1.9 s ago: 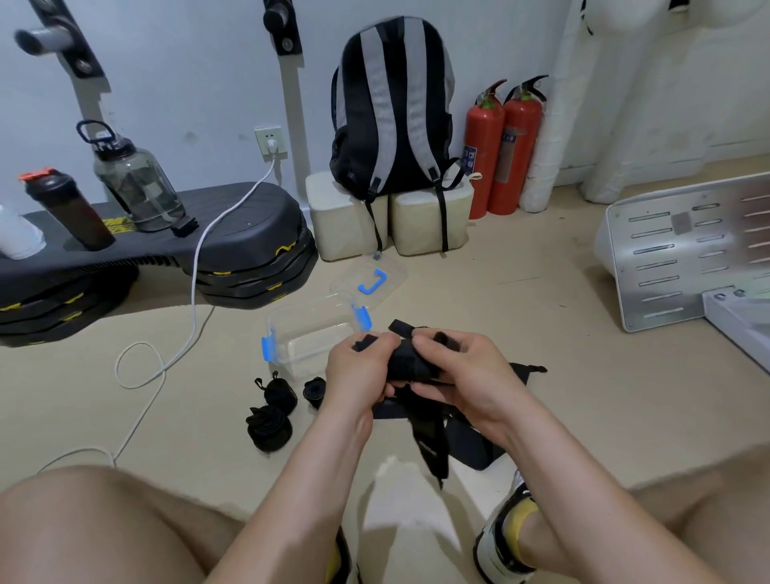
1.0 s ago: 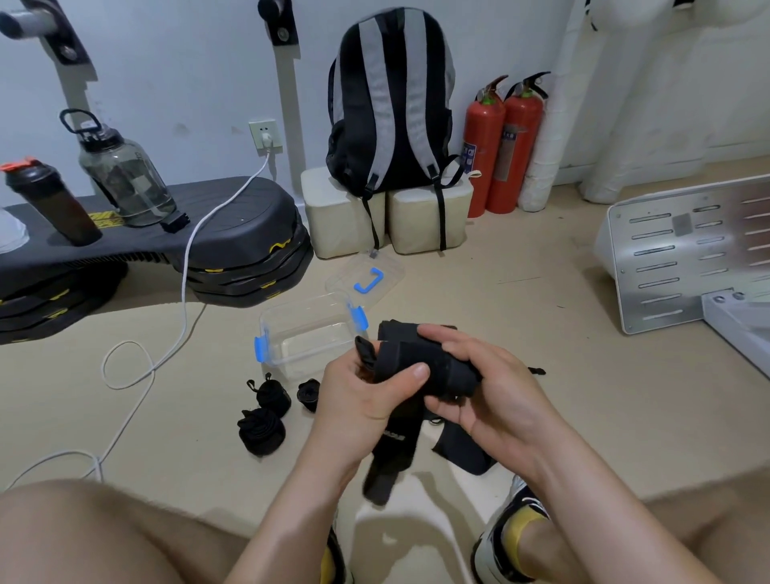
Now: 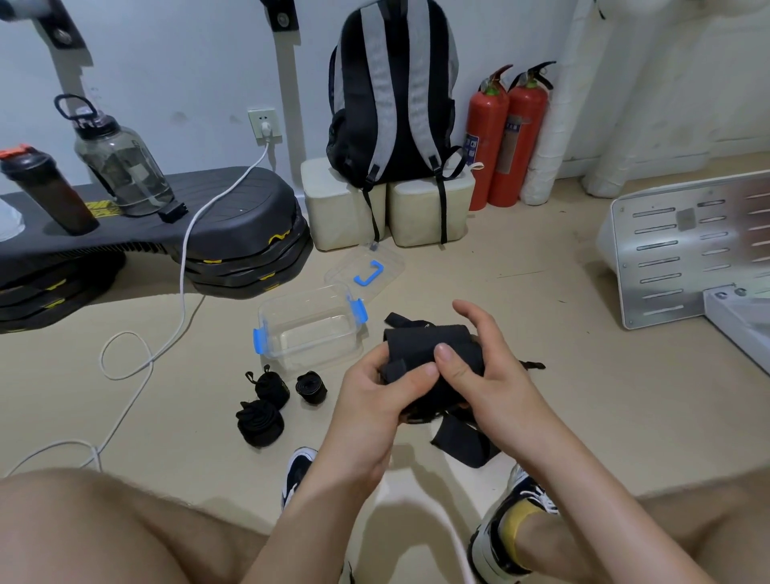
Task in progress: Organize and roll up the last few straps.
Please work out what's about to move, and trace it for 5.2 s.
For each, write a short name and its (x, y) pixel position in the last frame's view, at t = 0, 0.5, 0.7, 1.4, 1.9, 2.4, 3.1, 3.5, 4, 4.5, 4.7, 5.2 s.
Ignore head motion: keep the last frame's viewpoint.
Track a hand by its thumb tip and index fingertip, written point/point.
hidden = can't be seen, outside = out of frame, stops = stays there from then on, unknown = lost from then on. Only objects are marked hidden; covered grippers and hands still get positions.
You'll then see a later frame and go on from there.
wide black wrap with grey velcro patch: (430, 361) (433, 360) (435, 357) (427, 371) (437, 373) (427, 372) (419, 371) (452, 334) (452, 314) (481, 287) (487, 304) (496, 345)
left hand: (435, 368)/(438, 343) (444, 387)/(432, 338) (460, 415)/(434, 339) (413, 356)/(436, 351) (455, 406)/(446, 364) (443, 375)/(437, 362) (428, 375)/(421, 339) (394, 371)/(376, 328) (395, 349)/(392, 338) (404, 336)/(422, 289) (444, 304)/(453, 287) (452, 352)/(440, 353)
right hand: (434, 342)/(448, 297) (434, 347)/(426, 337) (438, 340)/(434, 335) (432, 354)/(424, 344) (458, 378)/(434, 364) (434, 345)/(438, 372) (424, 356)/(422, 350) (448, 366)/(449, 345) (502, 314)/(491, 308) (500, 308)/(507, 290) (484, 321)/(490, 309) (475, 335)/(468, 333)

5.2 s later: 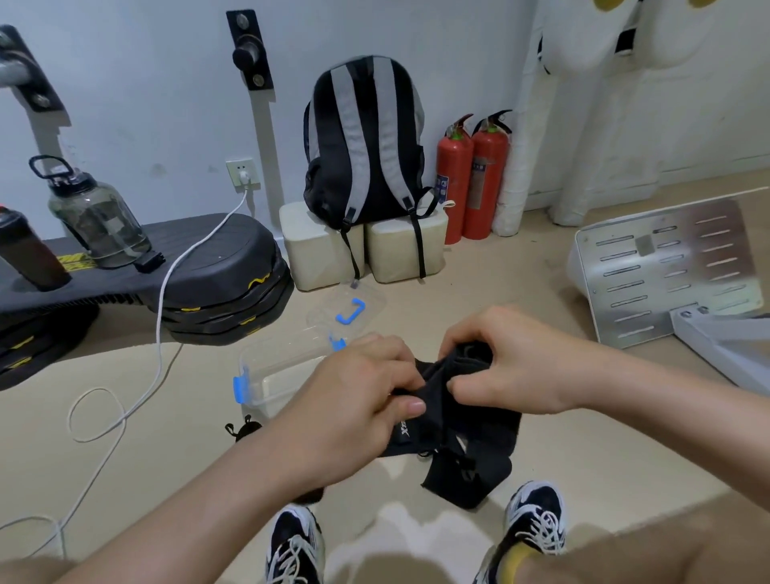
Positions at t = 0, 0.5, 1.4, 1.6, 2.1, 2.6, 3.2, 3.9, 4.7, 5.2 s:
wide black wrap with grey velcro patch: (469, 391) (491, 410) (464, 372) (453, 377) (424, 388) (419, 386) (413, 380) (446, 381) (441, 311) (442, 316)
left hand: (427, 401)/(416, 402) (447, 435)/(434, 434) (411, 372)/(474, 425) (409, 354)/(439, 358) (416, 370)/(422, 352) (471, 446)/(459, 394) (439, 395)/(446, 377) (432, 411)/(441, 368) (442, 330)/(436, 317) (454, 332)/(450, 333)
right hand: (448, 382)/(442, 380) (463, 389)/(450, 382) (461, 336)/(459, 338) (456, 347)/(451, 346) (431, 374)/(435, 341) (443, 376)/(433, 385) (418, 370)/(431, 384) (434, 333)/(440, 335) (453, 322)/(453, 274) (447, 308)/(461, 282)

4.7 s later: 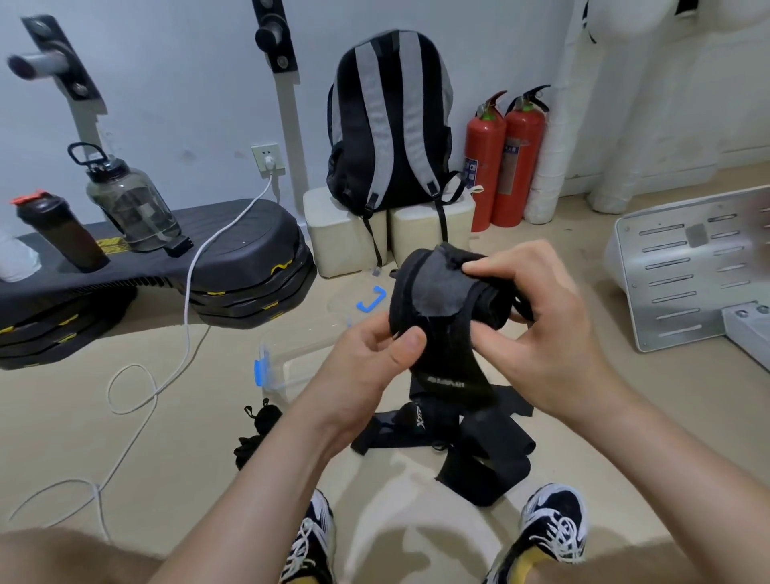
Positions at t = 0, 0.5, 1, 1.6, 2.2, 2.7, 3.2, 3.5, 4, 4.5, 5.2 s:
wide black wrap with grey velcro patch: (448, 307) (448, 312) (446, 309) (447, 332) (439, 322) (417, 381) (392, 373) (391, 379) (420, 350) (433, 342) (426, 335)
left hand: (443, 329)/(443, 313) (459, 331)/(456, 331) (447, 315)/(452, 311) (451, 356)/(449, 334) (411, 336)/(404, 338) (339, 345)/(361, 315) (354, 318)/(349, 292) (353, 315)/(332, 254) (394, 347)/(365, 283) (409, 408)/(432, 331) (402, 355)/(425, 348)
right hand: (461, 319)/(461, 266) (455, 303)/(470, 275) (462, 303)/(465, 267) (474, 293)/(461, 286) (458, 306)/(434, 289) (442, 399)/(419, 360) (406, 390)/(392, 348) (399, 397)/(390, 365) (420, 345)/(451, 275) (429, 319)/(434, 290) (420, 346)/(430, 300)

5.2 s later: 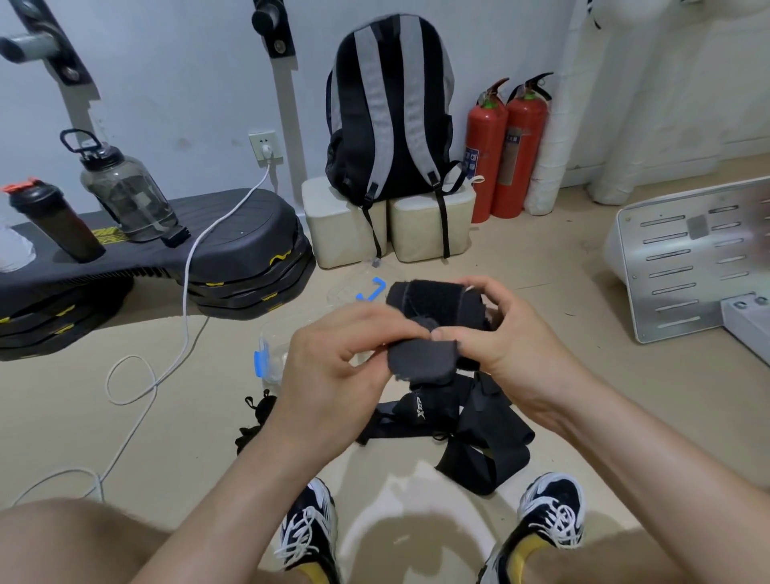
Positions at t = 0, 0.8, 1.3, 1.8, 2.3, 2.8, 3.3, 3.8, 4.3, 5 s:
wide black wrap with grey velcro patch: (433, 325) (422, 341) (418, 354) (412, 352) (414, 351) (396, 340) (375, 332) (378, 347) (313, 377) (287, 294)
left hand: (409, 345)/(433, 338) (392, 320)/(400, 312) (389, 329)/(393, 316) (398, 341)/(378, 330) (399, 313)/(373, 289) (398, 323)/(397, 299) (338, 278)/(375, 294) (351, 307)/(357, 310) (286, 319)/(291, 330) (303, 317)/(284, 249)
right hand: (426, 336)/(436, 290) (430, 363)/(412, 317) (431, 377)/(402, 309) (430, 378)/(394, 328) (395, 384)/(390, 319) (393, 338)/(388, 293) (406, 282)/(364, 277) (384, 277)/(348, 285) (292, 319)/(305, 351) (307, 249)/(279, 291)

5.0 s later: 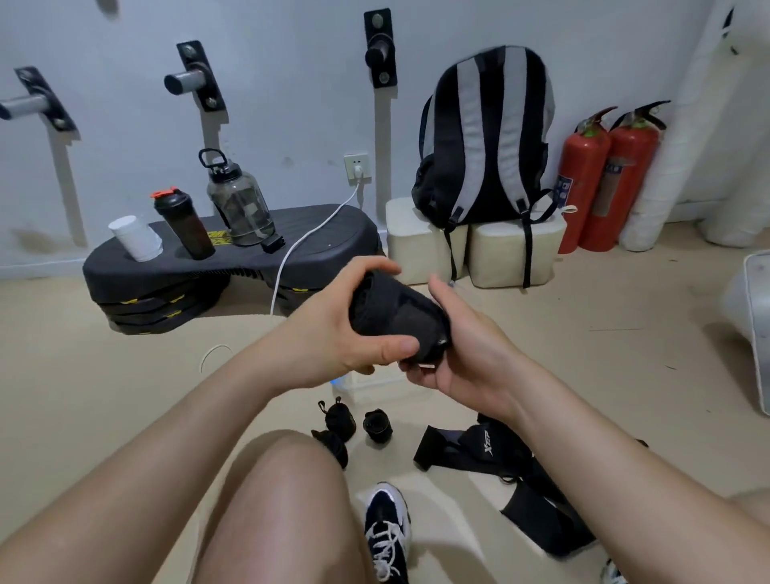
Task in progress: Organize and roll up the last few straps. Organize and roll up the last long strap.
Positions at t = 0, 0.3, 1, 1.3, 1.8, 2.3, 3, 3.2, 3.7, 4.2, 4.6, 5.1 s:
wide black wrap with grey velcro patch: (399, 317) (362, 341) (364, 447) (368, 449) (367, 451) (372, 454) stops
black Xtep wrist strap: (475, 448) (475, 448) (475, 448) (475, 448) (475, 448) (475, 448) (474, 441) (471, 443) (489, 440) (494, 454) (495, 439) (478, 436)
left hand: (422, 343)/(405, 274) (373, 362)/(365, 311) (365, 458)/(360, 429) (368, 459)/(361, 435) (367, 453)/(361, 436) (360, 463)/(362, 428) (427, 479)/(439, 469) (426, 463)/(432, 453) (457, 457)/(463, 455) (501, 461)/(487, 453) (491, 445)/(485, 439) (482, 438)/(485, 433)
right hand: (423, 275)/(390, 311) (363, 312)/(342, 334) (368, 457)/(360, 432) (361, 457)/(362, 448) (376, 456)/(373, 438) (381, 469)/(378, 449) (449, 475)/(450, 455) (480, 474)/(473, 467) (527, 451)/(525, 408) (506, 418)/(518, 411) (523, 387)/(524, 387) (511, 396)/(515, 393)

